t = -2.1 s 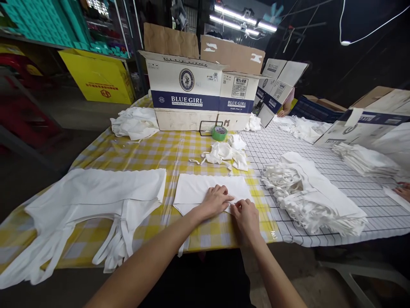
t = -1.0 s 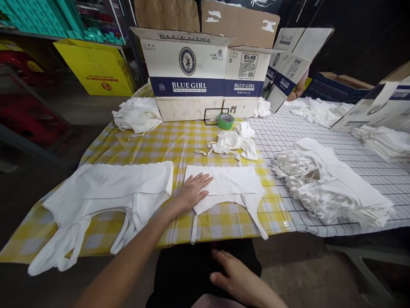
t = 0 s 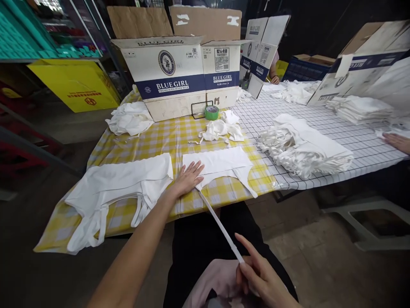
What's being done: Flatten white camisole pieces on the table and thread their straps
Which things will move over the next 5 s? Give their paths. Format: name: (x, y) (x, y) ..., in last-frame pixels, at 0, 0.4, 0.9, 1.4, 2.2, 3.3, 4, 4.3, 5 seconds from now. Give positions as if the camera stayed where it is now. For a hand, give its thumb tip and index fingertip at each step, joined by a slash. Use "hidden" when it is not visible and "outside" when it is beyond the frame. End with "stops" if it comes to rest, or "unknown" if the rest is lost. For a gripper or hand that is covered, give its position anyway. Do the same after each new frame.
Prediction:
white camisole: (217, 165) (217, 165) (215, 162) (212, 161) (206, 163) (205, 162) (209, 161) (212, 162) (215, 164)
left hand: (202, 177)/(204, 166) (214, 208)/(224, 201) (214, 205)/(214, 213) (203, 194)/(203, 205) (199, 196)/(205, 183) (205, 187)/(212, 192) (210, 188)/(215, 196) (202, 178)/(204, 174) (203, 171)/(205, 172)
right hand: (242, 263)/(235, 238) (231, 231)/(223, 232) (215, 210)/(220, 219) (209, 200)/(203, 202) (237, 233)/(245, 235) (219, 167)/(215, 163) (213, 186)/(206, 187) (216, 172)/(216, 177) (208, 171)/(207, 172)

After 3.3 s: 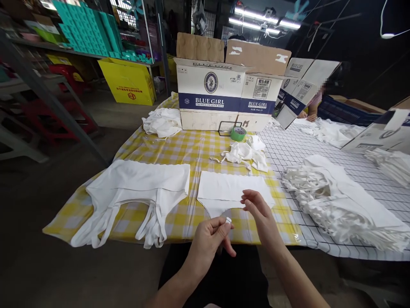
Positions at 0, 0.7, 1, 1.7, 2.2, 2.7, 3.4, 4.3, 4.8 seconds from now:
left hand: (230, 222)/(235, 230) (236, 226)/(238, 237) (223, 205)/(225, 200) (222, 195)/(224, 196) (225, 193)/(219, 197) (225, 193)/(220, 196) (220, 198)/(222, 196) (207, 179)/(201, 174) (208, 179)/(205, 177)
right hand: (248, 202)/(244, 195) (235, 220)/(227, 218) (241, 204)/(239, 209) (230, 198)/(227, 198) (227, 192)/(222, 192) (232, 197)/(222, 194) (237, 207)/(229, 202) (263, 220)/(258, 210) (260, 180)/(263, 180)

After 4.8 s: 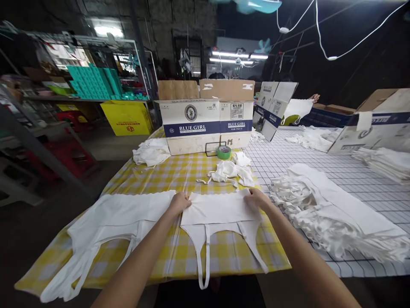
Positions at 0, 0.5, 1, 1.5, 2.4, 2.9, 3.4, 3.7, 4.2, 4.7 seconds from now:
white camisole: (219, 211) (223, 178) (208, 156) (154, 170) (133, 218) (135, 217) (123, 216) stops
white camisole: (224, 172) (224, 172) (224, 172) (224, 172) (224, 172) (224, 172) (220, 170) (210, 189) (208, 195) (210, 204)
left hand: (193, 204)/(189, 202) (184, 170)/(186, 171) (158, 139)/(160, 141) (86, 156)/(96, 156) (95, 201)/(94, 206) (97, 202)/(88, 208) (186, 190)/(186, 186) (207, 192)/(207, 195) (194, 194)/(193, 203) (200, 224)/(199, 230)
right hand: (245, 199)/(247, 198) (264, 164)/(262, 169) (260, 134)/(257, 137) (215, 147)/(228, 154) (170, 199)/(171, 202) (176, 194)/(176, 192) (219, 180)/(217, 182) (213, 193)/(213, 196) (232, 185)/(228, 183) (229, 208)/(226, 207)

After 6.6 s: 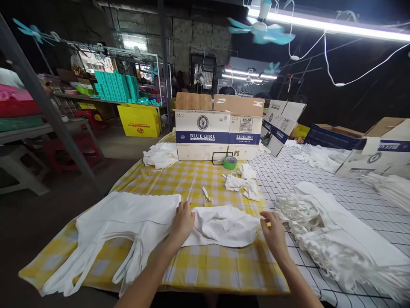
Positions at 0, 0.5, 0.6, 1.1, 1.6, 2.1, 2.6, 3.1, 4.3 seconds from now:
white camisole: (221, 227) (213, 223) (213, 223) (220, 202) (230, 209) (231, 204) (238, 244) (249, 302) (223, 219)
left hand: (196, 212)/(196, 205) (229, 236)/(226, 225) (229, 229)/(227, 227) (208, 165)/(204, 174) (178, 170)/(173, 173) (183, 178)/(176, 182) unknown
right hand: (263, 219)/(259, 215) (238, 223)/(234, 225) (236, 218)/(235, 223) (244, 210)/(245, 214) (298, 207)/(287, 206) (292, 202)/(291, 204) unknown

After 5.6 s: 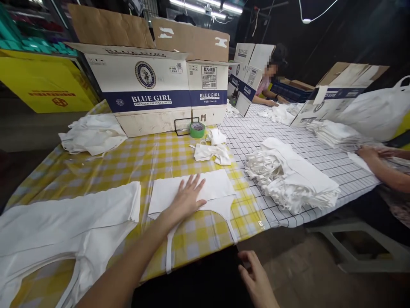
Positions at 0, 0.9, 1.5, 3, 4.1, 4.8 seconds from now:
white camisole: (191, 193) (192, 201) (194, 206) (187, 195) stops
left hand: (204, 200)/(205, 181) (235, 211)/(236, 193) (271, 276)/(287, 257) (210, 200)/(212, 203) (211, 195)/(214, 197) (211, 196)/(215, 197)
right hand: (240, 262)/(238, 257) outside/(279, 287) (277, 261)/(270, 252) (222, 199)/(219, 201) (218, 194)/(215, 198) (219, 194)/(216, 198)

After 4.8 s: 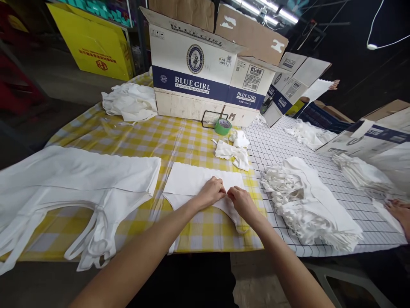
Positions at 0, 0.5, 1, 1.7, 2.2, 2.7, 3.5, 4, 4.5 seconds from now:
white camisole: (201, 186) (202, 186) (203, 186) (204, 186) (204, 185) (207, 187) (210, 191) (211, 203) (214, 208)
left hand: (226, 194)/(229, 196) (226, 194)/(228, 196) (226, 193)/(227, 197) (225, 196)/(226, 197) (226, 197)/(226, 198) (220, 210)/(230, 201) (189, 206)/(197, 191) (180, 223)/(193, 207) (173, 264)/(188, 242)
right hand: (233, 194)/(229, 198) (232, 195)/(230, 198) (232, 194)/(229, 197) (231, 194)/(228, 196) (230, 196)/(230, 195) (250, 250)/(251, 241) (169, 282)/(162, 293) outside (189, 260)/(175, 274)

